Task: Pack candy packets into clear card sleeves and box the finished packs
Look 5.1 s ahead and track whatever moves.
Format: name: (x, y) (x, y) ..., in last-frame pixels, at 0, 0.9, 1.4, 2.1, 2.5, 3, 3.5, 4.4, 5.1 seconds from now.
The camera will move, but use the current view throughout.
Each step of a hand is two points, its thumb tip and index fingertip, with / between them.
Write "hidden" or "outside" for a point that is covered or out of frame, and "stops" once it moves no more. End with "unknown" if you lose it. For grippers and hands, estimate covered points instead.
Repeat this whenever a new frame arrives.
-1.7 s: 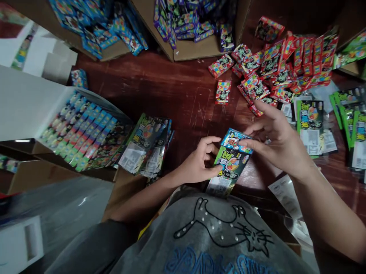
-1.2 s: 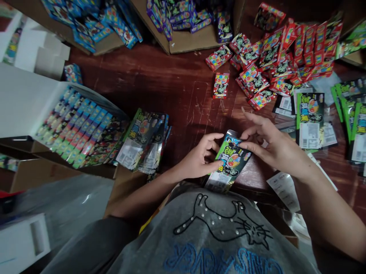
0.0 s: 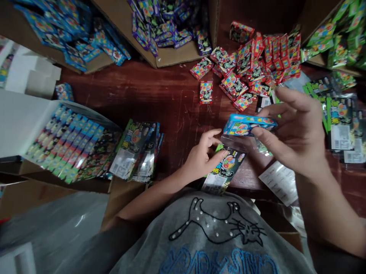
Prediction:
blue candy packet: (237, 144) (230, 143) (233, 120) (232, 144) (232, 142) (229, 145) (221, 143) (211, 149) (218, 165)
clear sleeve with green and black card: (224, 167) (220, 167) (220, 163) (221, 167) (221, 165) (226, 164) (220, 166) (207, 171) (212, 184)
left hand: (202, 150)/(197, 131) (202, 160)/(192, 135) (197, 156)/(195, 134) (202, 161)/(195, 143) (202, 158)/(206, 135) (203, 161)/(200, 142) (200, 159)/(194, 140) (184, 151)/(184, 142) (189, 165)/(187, 160)

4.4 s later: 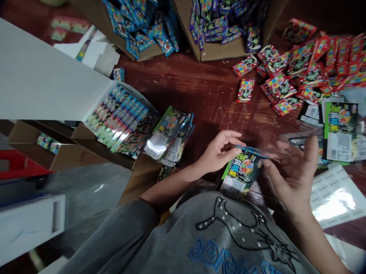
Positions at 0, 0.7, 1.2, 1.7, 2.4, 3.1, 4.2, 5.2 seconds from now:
blue candy packet: (250, 152) (258, 170) hidden hidden hidden hidden hidden hidden
clear sleeve with green and black card: (241, 174) (247, 188) (245, 184) (205, 152) (181, 130) (165, 122) hidden hidden
stack of filled candy sleeves: (170, 135) (170, 135) (170, 135) (170, 135) (184, 140) (167, 130) (93, 89) (86, 115)
left hand: (217, 149)/(217, 139) (222, 164)/(220, 158) (225, 157)/(224, 155) (182, 177)/(174, 148) (157, 176)/(150, 158) (161, 155)/(130, 125) (113, 116)/(113, 108) (59, 125)/(76, 123)
right hand: (241, 162)/(281, 132) (247, 166)/(266, 134) (229, 158)/(231, 155) (196, 142)/(196, 134) (179, 119)/(184, 118) (161, 144)/(147, 112) (91, 120)/(63, 98) (79, 135)/(62, 113)

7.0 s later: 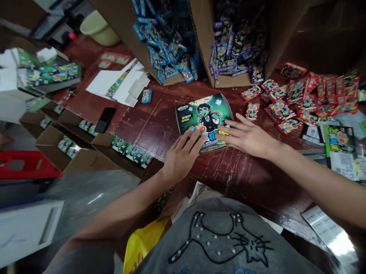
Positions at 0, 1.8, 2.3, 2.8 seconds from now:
filled green display box: (206, 124) (223, 119) stops

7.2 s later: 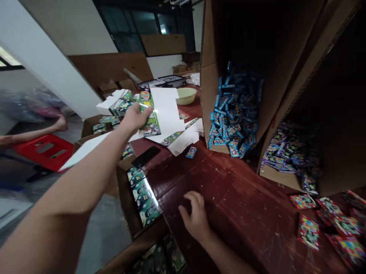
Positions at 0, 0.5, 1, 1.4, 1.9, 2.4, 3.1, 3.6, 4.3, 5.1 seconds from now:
empty folding display box with white interior: hidden (208, 213) outside (228, 262) outside outside (239, 268) (178, 204) (166, 194) (199, 194)
blue candy packet: (191, 152) (191, 152) (191, 152) (191, 152) (191, 152) (191, 152) (191, 152) (192, 153) (193, 154) (285, 230)
right hand: (162, 201)/(162, 193) outside (200, 260)/(210, 255) (269, 256)/(268, 220) outside/(217, 251) (212, 241)/(219, 225) (209, 239)/(224, 228) (201, 224)/(206, 207) (177, 157)/(172, 153) unknown

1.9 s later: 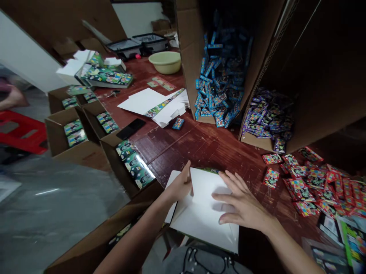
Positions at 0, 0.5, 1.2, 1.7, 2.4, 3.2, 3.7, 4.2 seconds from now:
empty folding display box with white interior: (207, 207) (206, 199) (204, 193) (158, 158) (152, 158) (180, 154) stops
blue candy packet: (178, 123) (178, 123) (178, 123) (178, 124) (178, 125) (243, 174) stops
right hand: (195, 205)/(191, 189) (189, 185)/(195, 175) (185, 181)/(198, 174) (177, 169)/(181, 157) (161, 128)/(157, 124) unknown

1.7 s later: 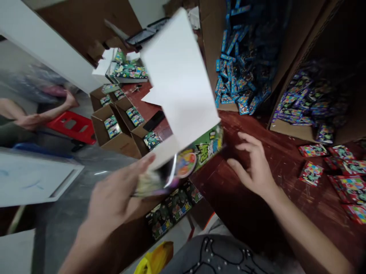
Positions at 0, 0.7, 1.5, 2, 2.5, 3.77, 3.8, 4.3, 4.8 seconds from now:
empty folding display box with white interior: (183, 148) (173, 148) (204, 144) stops
blue candy packet: (198, 113) (198, 113) (282, 169) (282, 169) (282, 169) (282, 169) (282, 169) (282, 169) (271, 166)
purple candy packet: hidden hidden hidden hidden hidden (352, 228) (356, 230) (325, 194) (294, 170)
purple candy packet: hidden hidden hidden hidden hidden (306, 208) (308, 211) (288, 195) (285, 200)
left hand: (123, 179)/(132, 161) (168, 165)/(174, 159) unknown
right hand: (204, 161)/(209, 148) (181, 117)/(176, 114) unknown

